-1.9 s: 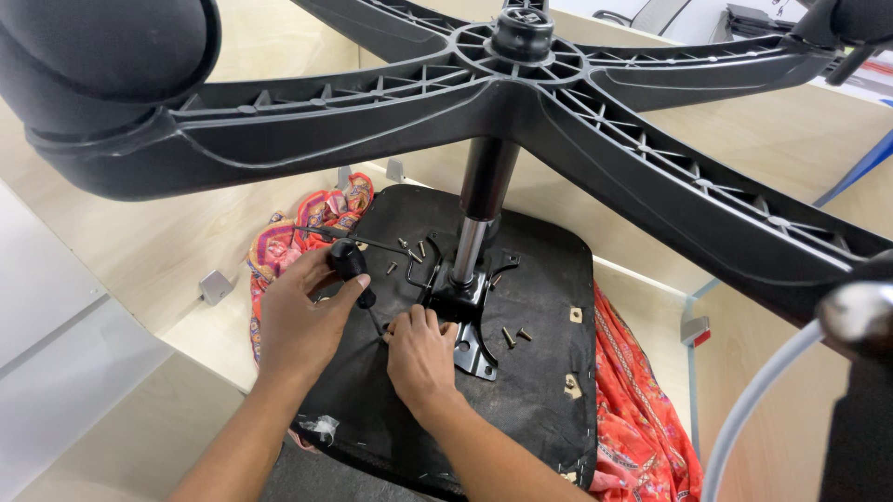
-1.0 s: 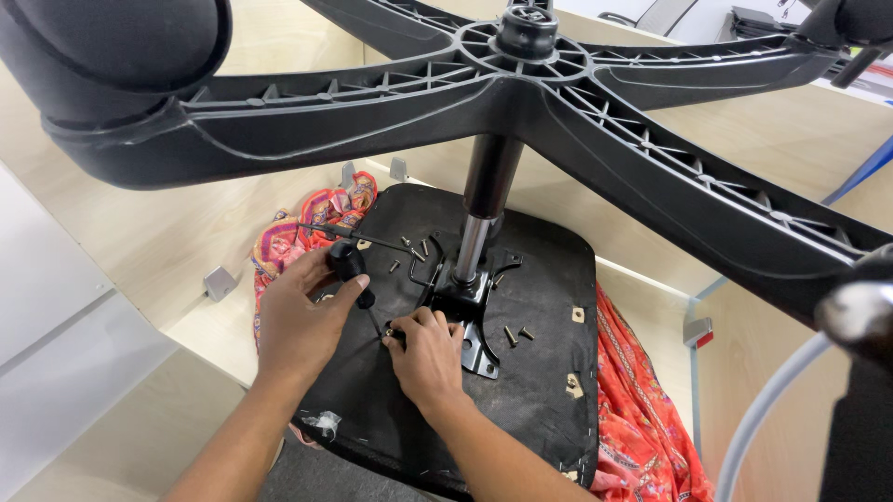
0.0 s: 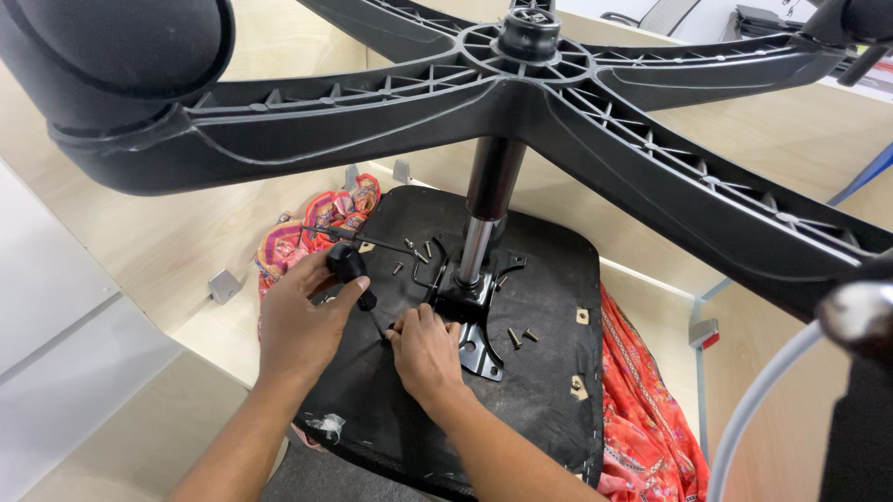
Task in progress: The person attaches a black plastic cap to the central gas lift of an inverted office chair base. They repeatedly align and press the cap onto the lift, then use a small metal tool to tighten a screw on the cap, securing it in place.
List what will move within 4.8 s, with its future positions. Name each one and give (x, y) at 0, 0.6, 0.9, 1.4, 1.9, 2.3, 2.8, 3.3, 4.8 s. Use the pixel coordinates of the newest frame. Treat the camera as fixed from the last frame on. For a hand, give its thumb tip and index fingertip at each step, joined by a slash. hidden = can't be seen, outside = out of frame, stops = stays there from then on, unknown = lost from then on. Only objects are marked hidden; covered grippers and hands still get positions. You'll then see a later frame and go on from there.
black-handled screwdriver: (357, 282) (359, 282) (359, 280) (356, 281) (356, 280) (359, 281) (374, 268) (385, 277) (379, 277)
left hand: (363, 283)/(346, 256) (367, 287)/(351, 262) (366, 286)/(353, 262) (364, 286)/(346, 261) (361, 281)/(343, 254) (365, 284)/(350, 259) (371, 284)/(354, 253) (365, 288)/(375, 244) (390, 285)/(368, 250)
right hand: (387, 332)/(399, 327) (391, 336)/(397, 328) (388, 335)/(394, 327) (381, 346)/(388, 327) (386, 350)/(397, 327) (392, 353)/(395, 332) (347, 265)/(367, 244) (378, 270)/(377, 239) (374, 273)/(368, 244)

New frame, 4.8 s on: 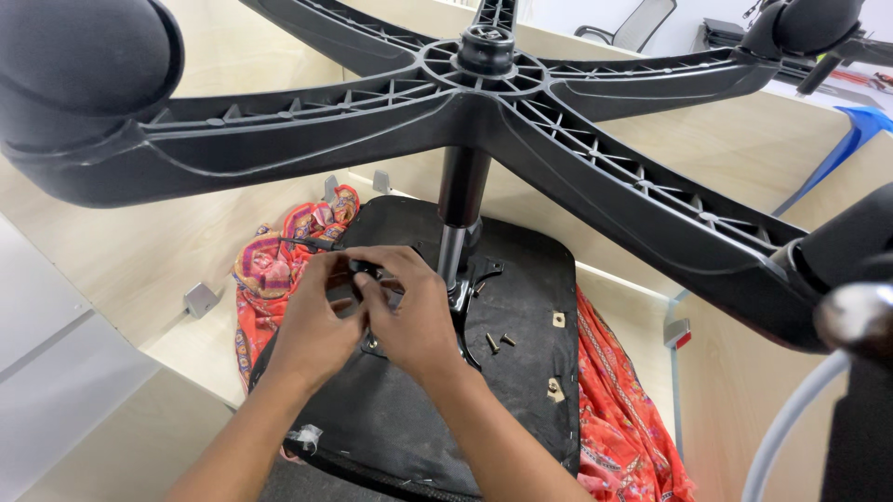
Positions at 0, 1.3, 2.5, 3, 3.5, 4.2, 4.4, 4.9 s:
black-handled screwdriver: (363, 283) (372, 288) (377, 286) (372, 287) (369, 273) (367, 279) (378, 270) (368, 276)
left hand: (374, 291)/(353, 256) (371, 302)/(351, 272) (379, 303)/(361, 269) (378, 292)/(361, 259) (381, 280)/(368, 243) (362, 291)/(354, 272) (378, 286)/(376, 244) (366, 292)/(356, 261)
right hand: (357, 279)/(351, 251) (355, 286)/(357, 258) (362, 283)/(362, 256) (357, 286)/(351, 258) (357, 274)/(356, 244) (346, 281)/(358, 251) (369, 259)/(370, 230) (359, 270)/(357, 247)

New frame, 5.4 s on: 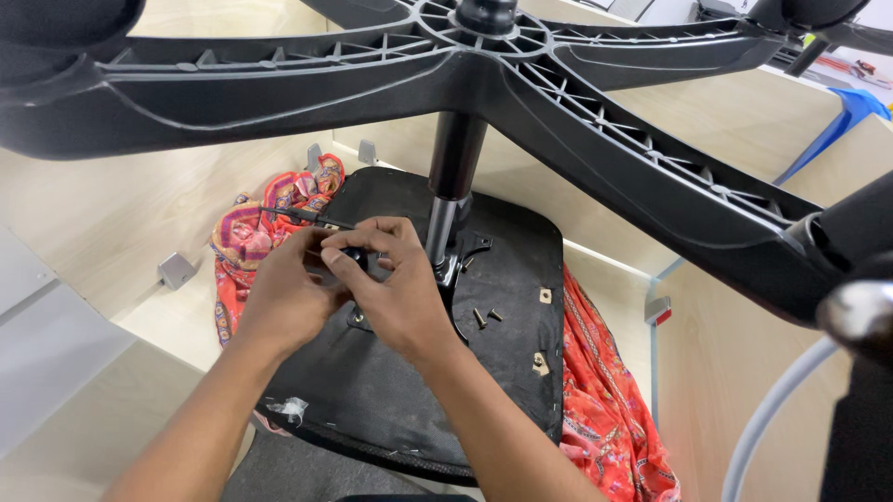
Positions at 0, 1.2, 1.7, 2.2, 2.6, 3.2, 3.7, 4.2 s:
black-handled screwdriver: (354, 265) (360, 255) (348, 252) (349, 259) (347, 259) (360, 257) (369, 254) (353, 261)
left hand: (352, 282)/(339, 245) (364, 267)/(354, 230) (344, 266)/(340, 241) (343, 257)/(339, 238) (339, 261)/(340, 240) (363, 255)/(349, 221) (366, 266)/(361, 237) (357, 277)/(334, 251)
right hand: (333, 260)/(331, 244) (352, 252)/(349, 223) (343, 253)/(338, 223) (340, 261)/(342, 231) (335, 260)/(338, 232) (347, 256)/(346, 226) (367, 244)/(362, 211) (347, 258)/(342, 231)

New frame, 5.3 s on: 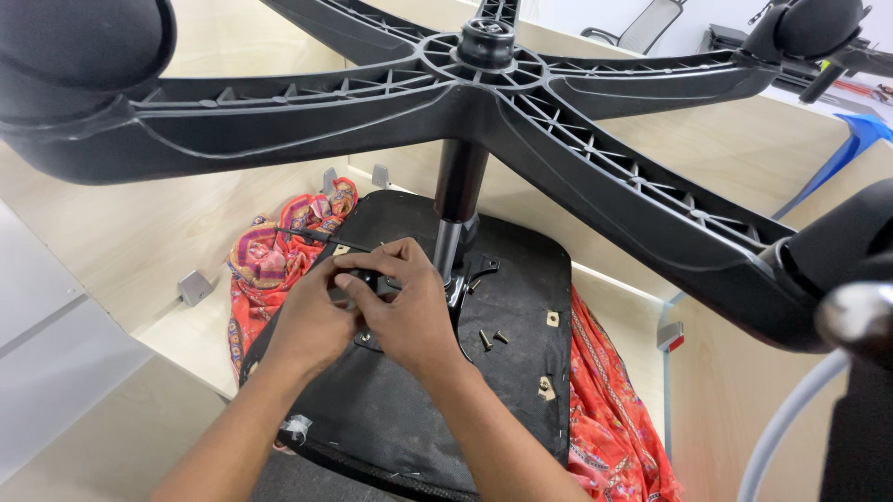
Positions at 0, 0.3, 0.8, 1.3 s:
black-handled screwdriver: (366, 284) (387, 268) (372, 269) (368, 272)
left hand: (363, 298)/(358, 268) (376, 285)/(373, 242) (387, 283)/(387, 256) (381, 280)/(380, 254)
right hand: (346, 284)/(346, 261) (384, 265)/(380, 239) (372, 264)/(363, 239) (368, 271)/(365, 236)

